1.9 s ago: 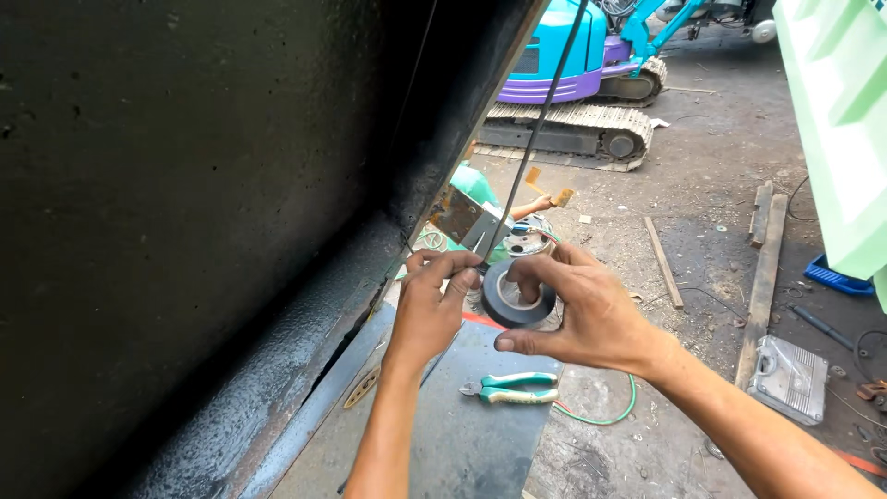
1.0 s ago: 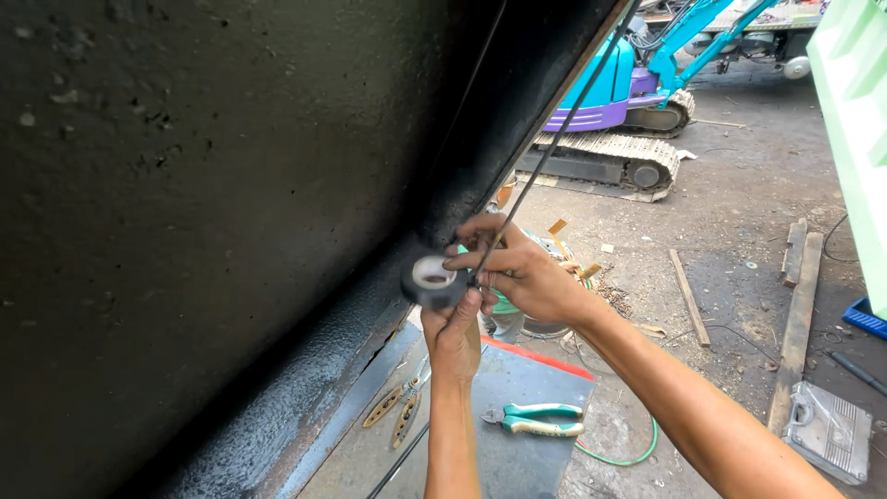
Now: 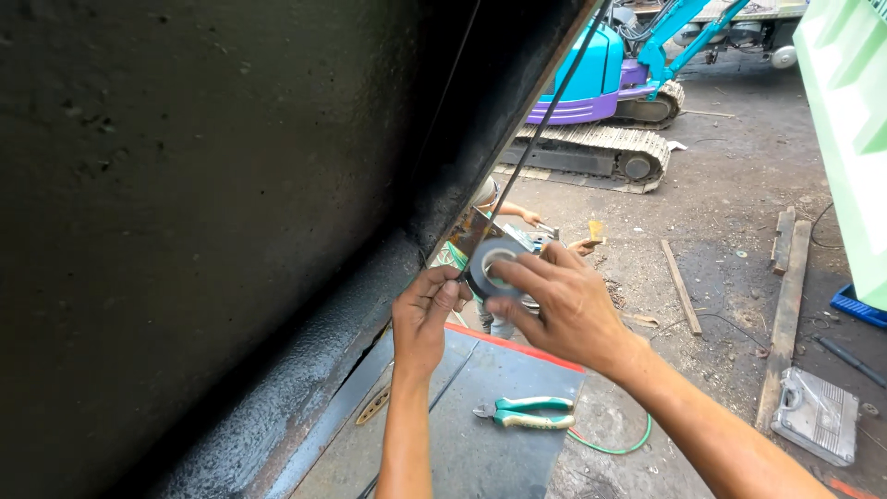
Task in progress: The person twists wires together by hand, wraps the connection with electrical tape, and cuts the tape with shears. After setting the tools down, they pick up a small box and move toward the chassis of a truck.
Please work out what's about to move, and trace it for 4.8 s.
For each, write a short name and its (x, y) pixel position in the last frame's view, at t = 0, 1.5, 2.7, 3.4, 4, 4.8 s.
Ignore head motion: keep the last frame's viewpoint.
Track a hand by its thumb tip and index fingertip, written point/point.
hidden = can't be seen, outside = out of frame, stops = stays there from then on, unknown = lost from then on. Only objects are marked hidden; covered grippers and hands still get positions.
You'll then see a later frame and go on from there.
black electrical tape roll: (500, 270) (524, 318) (488, 276) (466, 262) (457, 251) (442, 295)
black sheathed electrical wire: (471, 258) (511, 274) (452, 259) (439, 246) (447, 243) (448, 250)
left hand: (455, 284)/(461, 275) (490, 300)/(498, 285) (460, 281)/(452, 272) (439, 261)/(437, 258) (448, 254)/(444, 245) (443, 257)/(439, 251)
right hand: (489, 315)/(495, 267) (501, 362)/(526, 326) (478, 307)/(488, 242) (465, 286)/(465, 252) (470, 275)/(467, 242) (447, 310)/(442, 299)

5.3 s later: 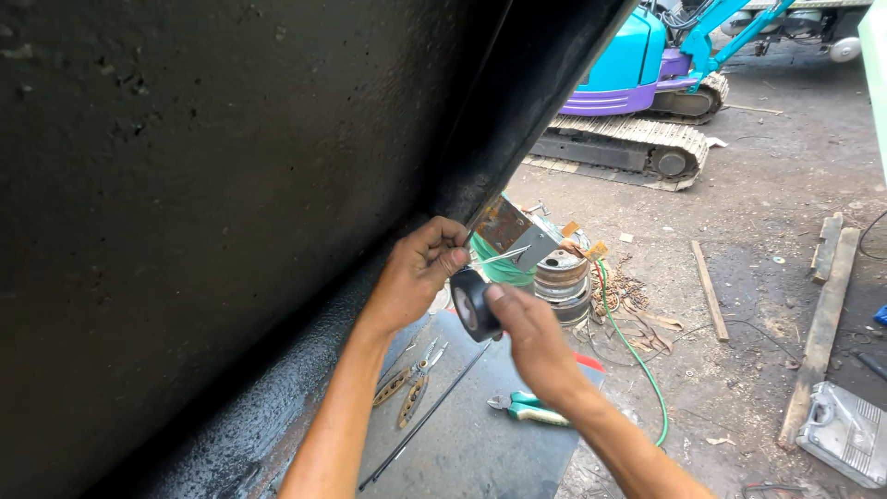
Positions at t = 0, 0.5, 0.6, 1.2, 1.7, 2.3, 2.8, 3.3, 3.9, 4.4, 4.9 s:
black electrical tape roll: (474, 305) (491, 227) (477, 219) (421, 251) (441, 273) (505, 306) (512, 330) (516, 317) (481, 298) (438, 285) (513, 327)
black sheathed electrical wire: (467, 238) (462, 240) (467, 244) (462, 240) (454, 240) (512, 255) (511, 272) (501, 272) (484, 268) (489, 271) (509, 281)
left hand: (468, 254)/(468, 248) (461, 256)/(459, 249) (462, 258)/(458, 251) (428, 257)/(431, 248) (442, 295)/(445, 266) (470, 274)/(487, 268) (499, 299)/(494, 290) (480, 292)/(477, 287) (465, 298)/(462, 290) (468, 304)/(432, 277) (484, 306)/(488, 293)
right hand: (494, 292)/(477, 303) (519, 235)/(493, 219) (503, 209)/(484, 220) (462, 183)/(466, 192) (424, 324)/(436, 278) (521, 341)/(535, 277) (526, 368)/(527, 320) (499, 360)/(511, 321) (487, 313)/(490, 284) (476, 291)/(469, 275) (515, 368)/(521, 329)

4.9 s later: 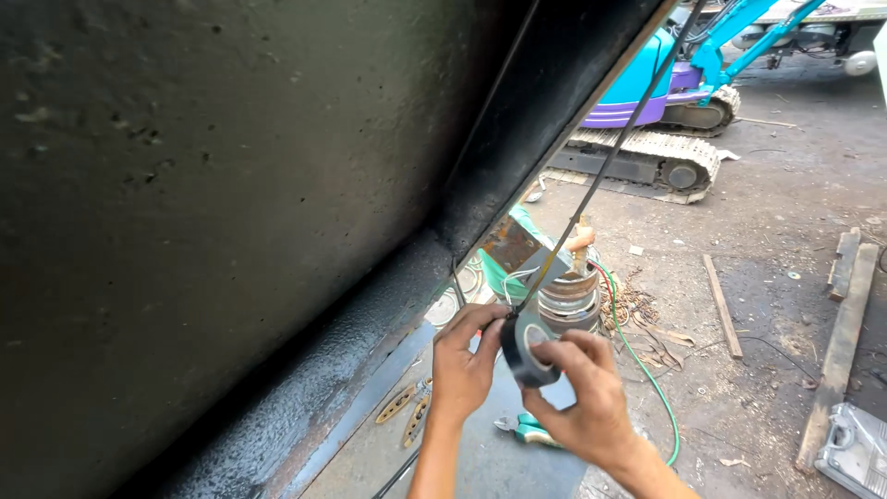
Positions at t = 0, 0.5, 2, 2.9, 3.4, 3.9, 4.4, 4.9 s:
black electrical tape roll: (531, 347) (516, 310) (441, 274) (455, 262) (480, 255) (490, 243) (499, 245) (507, 286)
black sheathed electrical wire: (527, 298) (513, 288) (475, 277) (476, 291) (463, 291) (467, 261) (472, 259) (471, 250)
left hand: (501, 324)/(504, 310) (489, 324)/(491, 312) (477, 302)/(467, 302) (485, 293)/(463, 288) (479, 291)/(466, 283) (467, 271)/(454, 260) (482, 272)/(473, 272) (473, 264)/(476, 274)
right hand: (532, 388)/(540, 349) (515, 337)/(516, 296) (413, 262)/(406, 232) (452, 256)/(437, 233) (525, 270)/(534, 254) (505, 245)/(520, 210) (517, 261)/(515, 215) (517, 298)/(529, 255)

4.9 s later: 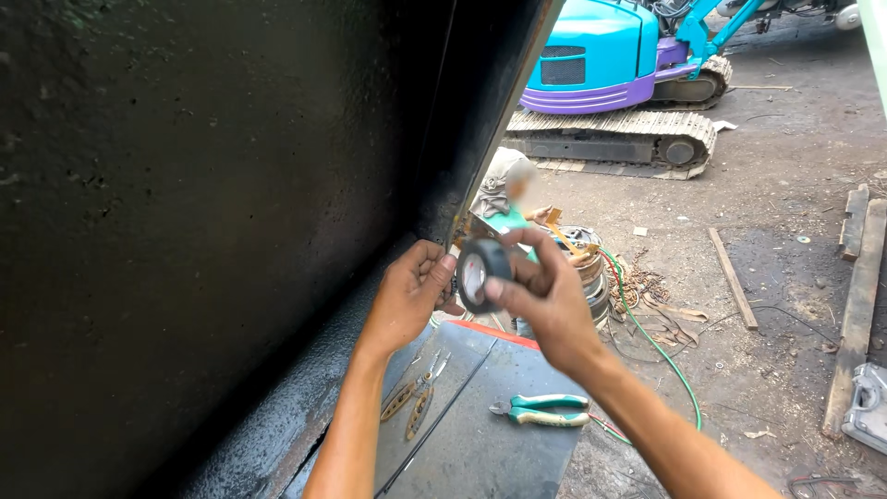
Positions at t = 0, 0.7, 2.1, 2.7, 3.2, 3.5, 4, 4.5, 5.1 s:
black electrical tape roll: (482, 276) (446, 289) (476, 291) (464, 243) (484, 251) (471, 311) (457, 252) (463, 252) (492, 314)
black sheathed electrical wire: (449, 245) (442, 265) (433, 263) (457, 271) (441, 259) (430, 253) (448, 288) (438, 271) (450, 289)
left hand: (452, 259)/(457, 268) (446, 289)/(436, 274) (439, 278)/(445, 274) (449, 292)/(447, 280) (439, 277)/(441, 271) (431, 262)/(427, 270) (452, 297)/(446, 285) (452, 291)/(445, 286) (490, 326)/(500, 312)
right hand: (492, 286)/(502, 243) (452, 318)/(453, 305) (479, 317)/(502, 262) (438, 247)/(472, 223) (494, 265)/(516, 238) (483, 335)/(497, 306) (449, 253)/(467, 253) (478, 262)/(505, 240) (490, 348)/(505, 316)

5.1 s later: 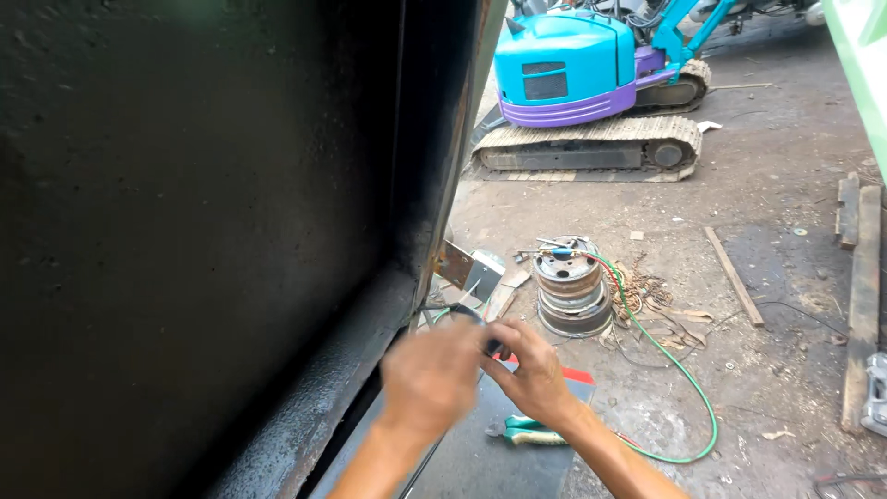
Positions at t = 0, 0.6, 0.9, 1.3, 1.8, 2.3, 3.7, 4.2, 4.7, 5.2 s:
black electrical tape roll: (474, 326) (450, 306) (465, 293) (488, 272) (467, 314) hidden hidden (418, 277) (473, 259) (510, 318)
black sheathed electrical wire: (423, 305) (415, 267) (422, 286) (419, 261) (430, 264) (426, 280) (427, 270) (427, 295) (427, 270) (435, 277)
left hand: (465, 339)/(472, 324) (441, 309)/(437, 299) (442, 308)/(447, 300) (432, 293)/(438, 265) (469, 307)/(451, 295) (455, 308)/(460, 301) (464, 298)/(453, 294) (451, 309)/(458, 306) (443, 302)/(446, 286) (479, 301)/(471, 299)
right hand: (475, 361)/(486, 327) (481, 320)/(474, 311) (420, 269)/(438, 233) (489, 296)/(512, 259) (482, 341)/(479, 324) (429, 274)/(434, 250) (486, 309)/(481, 288) (420, 287)/(429, 266) (483, 283)/(458, 234) (495, 329)/(515, 300)

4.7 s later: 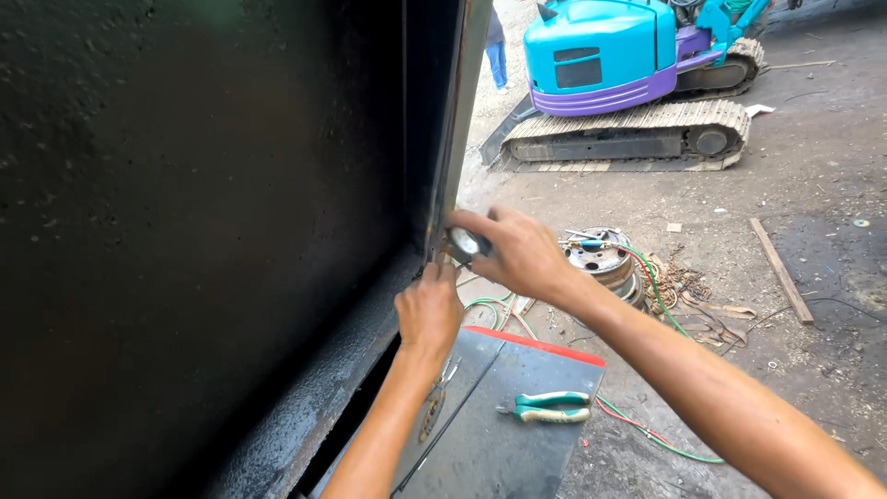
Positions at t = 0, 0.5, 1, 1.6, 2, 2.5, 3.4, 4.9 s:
black electrical tape roll: (467, 243) (509, 299) (471, 278) (435, 257) (513, 296) (503, 307) (485, 314) (499, 480)
black sheathed electrical wire: (430, 255) (435, 261) (422, 262) (436, 282) (437, 260) (430, 248) (424, 262) (445, 263)
left hand: (444, 285)/(447, 270) (477, 284)/(471, 282) (481, 291)/(467, 287) (473, 297)/(477, 293) (469, 274)/(473, 268) (481, 269)/(472, 257) (484, 275)/(475, 269) (497, 282)/(498, 277)
right hand: (477, 265)/(453, 219) (491, 310)/(508, 281) (476, 334)/(480, 301) (445, 254)/(435, 234) (504, 318)/(522, 267) (500, 307)/(497, 305) (484, 288)/(477, 307) outside/(503, 483)

